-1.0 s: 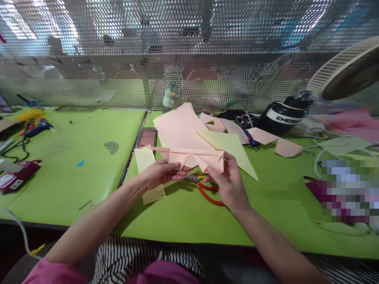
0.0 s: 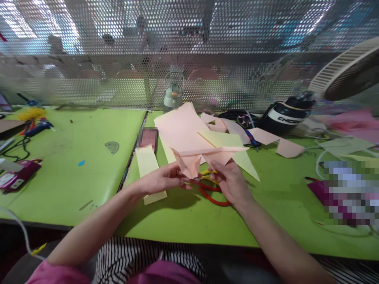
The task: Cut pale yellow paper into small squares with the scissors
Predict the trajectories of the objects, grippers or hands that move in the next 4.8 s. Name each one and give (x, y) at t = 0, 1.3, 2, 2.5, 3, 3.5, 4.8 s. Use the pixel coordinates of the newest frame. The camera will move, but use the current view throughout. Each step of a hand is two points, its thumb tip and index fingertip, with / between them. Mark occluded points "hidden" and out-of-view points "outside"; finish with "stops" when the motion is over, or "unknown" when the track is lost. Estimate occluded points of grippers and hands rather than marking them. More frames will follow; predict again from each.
folded pink paper piece: (203, 158) (199, 158) (188, 158) (185, 161) (188, 174) (189, 174) (196, 154)
left hand: (190, 184)/(199, 179) (186, 177)/(193, 175) (182, 157)/(182, 155) (185, 147)/(185, 147) (198, 166)/(197, 167) (201, 166)/(191, 168) (179, 147)/(175, 154)
right hand: (209, 162)/(212, 163) (209, 161)/(211, 159) (220, 156)/(201, 157) (202, 171)/(198, 178) (211, 160)/(204, 163) (208, 162)/(205, 161) (214, 158)/(214, 157)

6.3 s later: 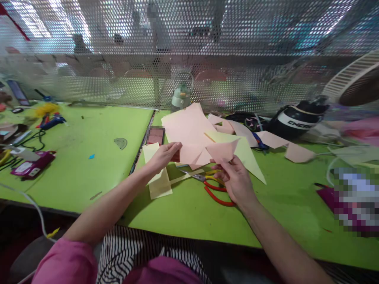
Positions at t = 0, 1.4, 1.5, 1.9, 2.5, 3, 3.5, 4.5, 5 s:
folded pink paper piece: (204, 154) (195, 166) (195, 168) (194, 163) (195, 163) (196, 170) (207, 163) (204, 153) (203, 154)
left hand: (183, 140)/(186, 151) (189, 168)/(197, 157) (190, 169)/(197, 158) (191, 164)/(195, 154) (190, 162)/(193, 154) (194, 172)/(199, 164) (194, 176)/(204, 158) (186, 149)/(184, 145) (197, 162)/(198, 161)
right hand: (219, 158)/(218, 155) (210, 164)/(210, 160) (211, 164)/(211, 162) (213, 163)/(220, 156) (202, 171)/(205, 167) (210, 165)/(216, 151) (225, 157)/(229, 150) (214, 162)/(215, 161) (214, 163)/(220, 157)

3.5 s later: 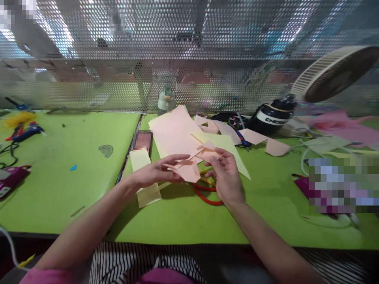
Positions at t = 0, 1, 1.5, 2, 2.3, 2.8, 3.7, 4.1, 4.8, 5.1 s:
folded pink paper piece: (193, 164) (189, 154) (189, 155) (191, 157) (192, 157) (191, 157) (187, 156) stops
left hand: (180, 179)/(189, 160) (172, 151)/(170, 147) (184, 164)/(184, 163) (187, 167)/(186, 166) (182, 166)/(185, 164) (185, 167)/(186, 163) (186, 171)/(187, 165) (186, 172)/(187, 166) (186, 169)/(187, 161) (183, 161)/(184, 165)
right hand: (210, 156)/(214, 150) (199, 163)/(201, 161) (199, 164)/(205, 157) (199, 162)/(205, 155) (199, 161)/(205, 153) (199, 163)/(204, 155) (185, 160)/(181, 158) (180, 162)/(180, 161) (182, 166)/(180, 159) (183, 167)/(183, 155)

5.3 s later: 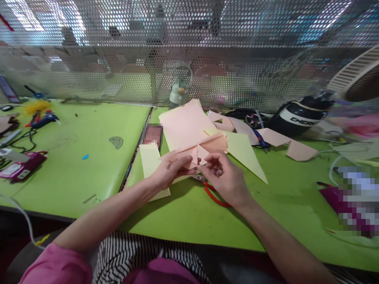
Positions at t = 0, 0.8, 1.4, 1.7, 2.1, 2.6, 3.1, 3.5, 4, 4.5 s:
folded pink paper piece: (198, 151) (200, 152) (200, 151) (198, 150) (197, 154) (196, 153) (198, 153) (198, 157) (198, 161) (196, 163)
left hand: (194, 155)/(195, 163) (195, 157)/(202, 161) (197, 159)/(203, 159) (200, 162)/(206, 160) (206, 165)/(209, 153) (201, 165)/(204, 157) (203, 167)/(205, 154) (195, 170)/(195, 162) (200, 174)/(198, 163) (202, 178)/(201, 169)
right hand: (198, 166)/(203, 162) (196, 165)/(196, 170) (201, 164)/(200, 160) (198, 166)/(197, 159) (198, 166)/(196, 162) (202, 161)/(202, 163) (201, 163)/(204, 158) (204, 169)/(196, 166) (199, 170)/(198, 169) (199, 171)/(199, 171)

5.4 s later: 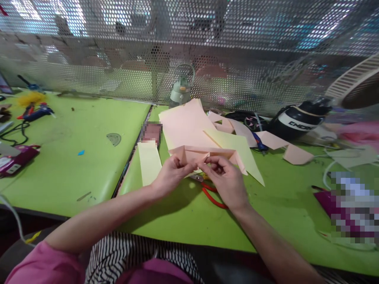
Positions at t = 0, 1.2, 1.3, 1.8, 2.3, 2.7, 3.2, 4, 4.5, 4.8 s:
folded pink paper piece: (205, 157) (209, 157) (209, 158) (207, 159) (203, 160) (200, 151) (199, 157) (201, 157) (200, 153) (194, 142)
left hand: (201, 163)/(201, 165) (208, 174)/(205, 161) (207, 173)/(203, 158) (207, 171)/(204, 174) (210, 172)/(211, 170) (198, 159)/(198, 162) (179, 137)/(183, 140) (194, 153)/(193, 143) (209, 156)/(203, 135) (179, 126)/(174, 122)
right hand: (199, 162)/(202, 163) (202, 161)/(207, 167) (202, 161)/(206, 167) (199, 162)/(203, 172) (204, 157)/(208, 169) (207, 158)/(198, 167) (218, 149)/(218, 140) (202, 156)/(198, 153) (205, 166)/(197, 148) (217, 152)/(219, 138)

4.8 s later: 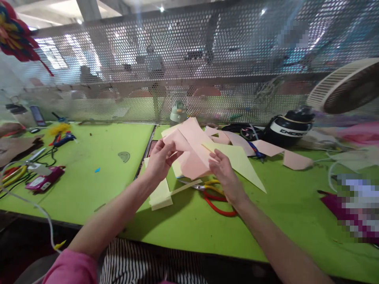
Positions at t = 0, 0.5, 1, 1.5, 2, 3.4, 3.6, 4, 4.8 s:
folded pink paper piece: (189, 154) (192, 161) (192, 160) (186, 160) (197, 157) (193, 163) (194, 164) (196, 165) (198, 165)
left hand: (175, 142)/(171, 139) (179, 152)/(177, 154) (194, 168)/(189, 167) (194, 166)/(190, 169) (173, 149)/(170, 148) (177, 155)/(174, 158) (177, 155)/(174, 157) (177, 161)/(176, 160) (176, 160)/(178, 160)
right hand: (210, 161)/(212, 150) (208, 161)/(208, 156) (204, 163)/(205, 157) (193, 170)/(195, 161) (205, 163)/(209, 155) (210, 158)/(209, 156) (211, 158)/(210, 164) (211, 162)/(211, 161) (215, 161)/(214, 162)

